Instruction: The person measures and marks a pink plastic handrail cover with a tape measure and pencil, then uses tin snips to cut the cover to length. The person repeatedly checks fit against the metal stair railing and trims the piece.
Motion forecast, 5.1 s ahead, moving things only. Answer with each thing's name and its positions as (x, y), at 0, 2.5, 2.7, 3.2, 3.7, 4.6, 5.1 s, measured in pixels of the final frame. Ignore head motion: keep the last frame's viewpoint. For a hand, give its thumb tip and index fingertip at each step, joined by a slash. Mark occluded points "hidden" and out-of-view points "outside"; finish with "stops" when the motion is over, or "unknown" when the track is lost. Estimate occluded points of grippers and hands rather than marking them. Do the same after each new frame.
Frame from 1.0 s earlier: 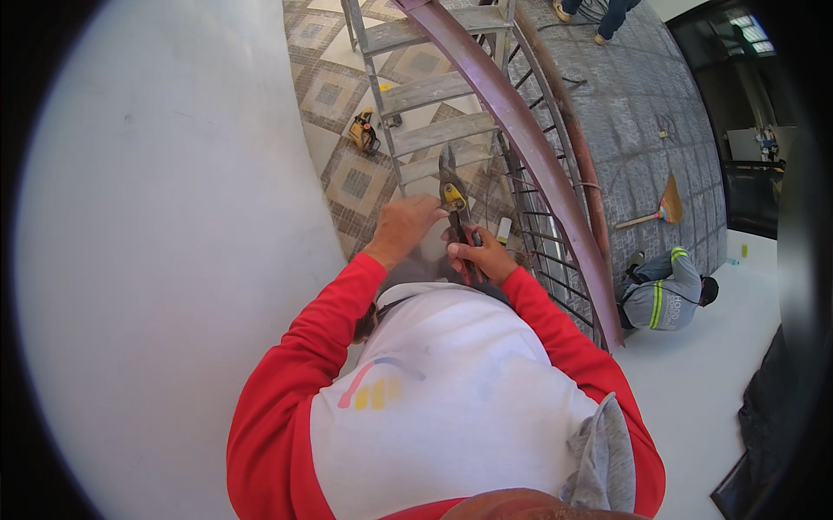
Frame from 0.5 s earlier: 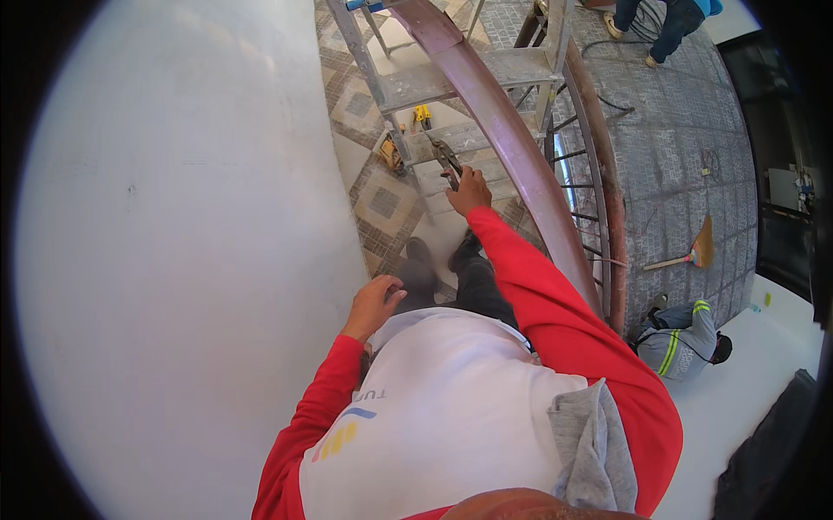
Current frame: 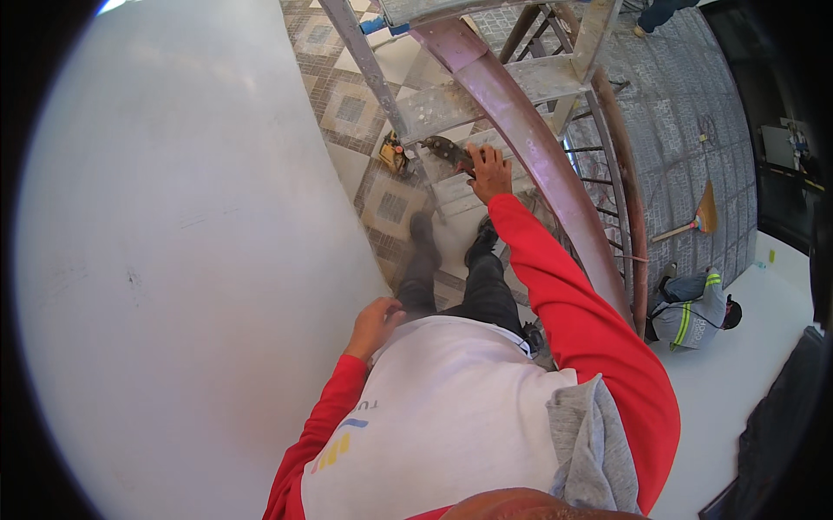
red-handled tin snips: (456, 156) (449, 141) stops
long pink handrail cover: (536, 146) (688, 358) (663, 323) (592, 262) (588, 270) (583, 236) (583, 236)
black tape measure with green blade: (532, 337) hidden hidden hidden hidden (564, 389) (546, 319)
left hand: (402, 315)/(398, 306) (655, 445)/(716, 402) (634, 350)/(689, 326) (538, 214)/(585, 194) (533, 205)/(585, 190) (548, 350)/(545, 341) (537, 321)/(531, 309)

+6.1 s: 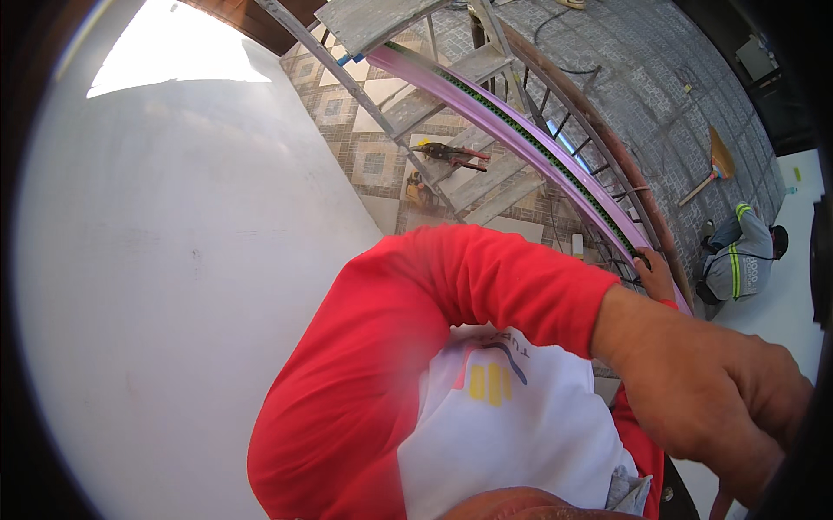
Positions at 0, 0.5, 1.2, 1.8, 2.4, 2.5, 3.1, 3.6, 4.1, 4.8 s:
long pink handrail cover: (536, 146) (536, 146) (536, 146) (672, 262) (690, 300) (687, 302) (726, 351) (698, 325) (715, 338) (731, 356)
black tape measure with green blade: (642, 260) (640, 259) (646, 254) (667, 291) (703, 362) (701, 362) stops
right hand: (637, 261)/(638, 250) (636, 260)/(638, 249) (642, 257)/(643, 245) (667, 296)/(667, 284) (700, 367)/(702, 354) stops

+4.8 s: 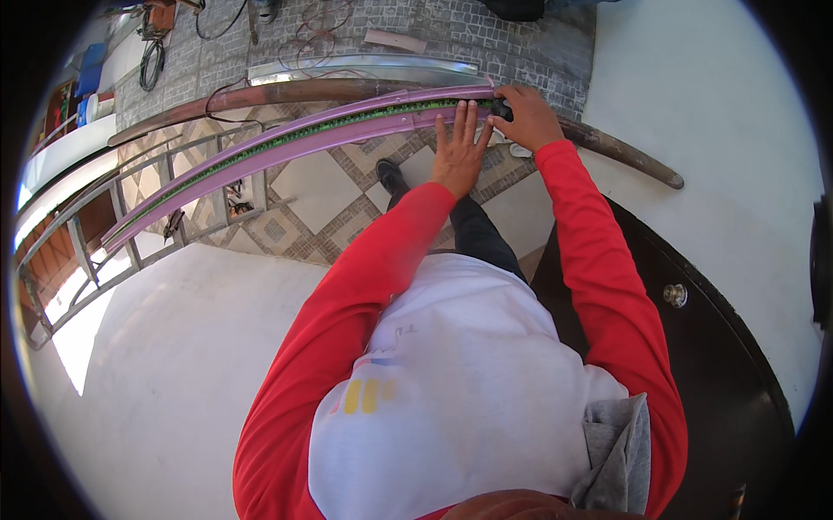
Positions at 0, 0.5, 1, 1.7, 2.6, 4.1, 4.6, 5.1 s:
yellow pencil: hidden hidden (603, 249) (460, 129) (452, 126) (451, 102) stops
right hand: (493, 119)/(499, 95) (568, 96)/(577, 55) unknown

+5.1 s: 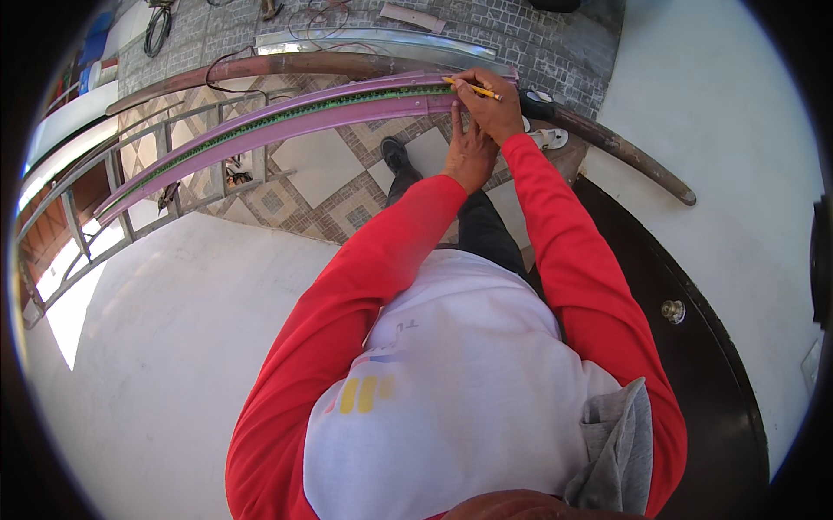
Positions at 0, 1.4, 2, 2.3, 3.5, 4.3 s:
yellow pencil: (472, 88) (466, 109) (469, 60) (470, 59) (487, 55) (545, 98)
left hand: (494, 147)/(505, 117) (491, 152)/(501, 123) (495, 144)/(506, 114) (496, 144)/(507, 114) (495, 148)/(507, 114) (491, 136)/(495, 98)
right hand: (460, 82)/(459, 77) (453, 105)/(456, 98) (453, 65)/(451, 62) (453, 64)/(458, 68) (471, 54)/(470, 63) (536, 120)/(533, 90)

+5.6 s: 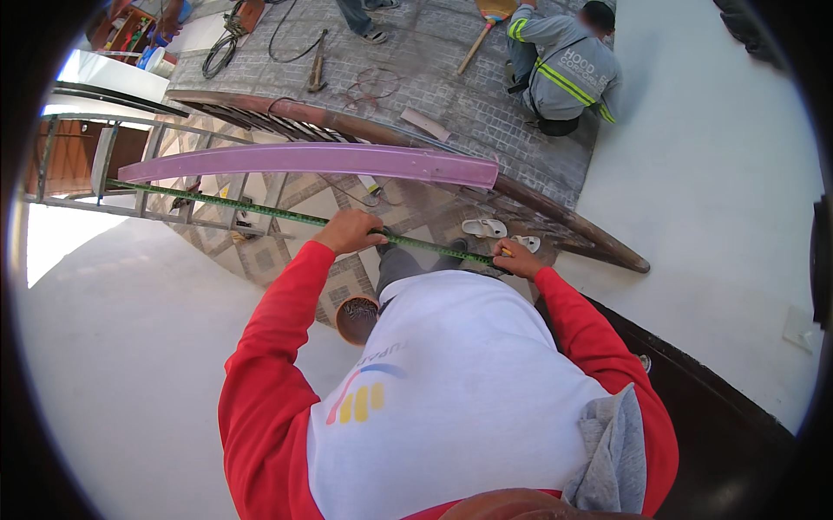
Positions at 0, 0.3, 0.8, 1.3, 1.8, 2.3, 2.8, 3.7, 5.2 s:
black tape measure with green blade: (501, 261) (507, 265) (493, 253) (490, 256) (496, 254) (500, 262) (495, 261) (500, 343) (474, 326)
left hand: (384, 240)/(375, 232) (398, 241)/(388, 237) (421, 249)/(413, 245) (424, 249)/(419, 244) (427, 235)/(422, 230) (440, 249)/(439, 243) (470, 262)/(472, 252) (476, 337)/(480, 327) (459, 319)/(454, 312)
right hand: (494, 261)/(497, 256) (500, 265)/(503, 258) (485, 257)/(489, 251) (482, 262)/(481, 255) (489, 260)/(485, 248) (491, 266)/(488, 252) (494, 267)/(492, 253) (508, 331)/(501, 330) (490, 305)/(478, 301)

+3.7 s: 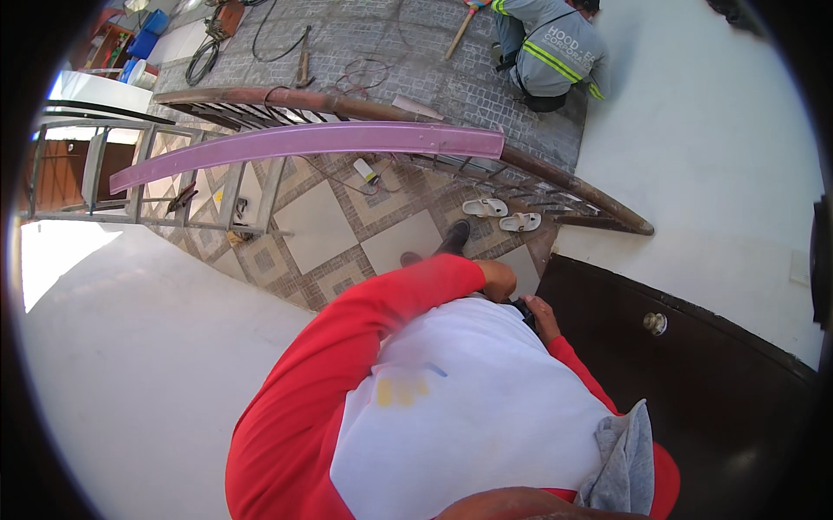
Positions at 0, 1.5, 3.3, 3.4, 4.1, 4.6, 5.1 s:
black tape measure with green blade: (522, 311) (495, 296) (550, 317) stops
yellow pencil: hidden hidden (500, 239) (512, 233) (706, 508) hidden hidden
left hand: (496, 308)/(498, 298) (479, 291)/(472, 284) (370, 292)/(362, 291) (360, 299)/(352, 299) (347, 303)/(345, 309) (352, 300)/(349, 306) (355, 304)/(352, 309)
right hand: (528, 299)/(520, 300) (507, 273)/(494, 272) (486, 267)/(490, 212) (500, 250)/(506, 197) unknown

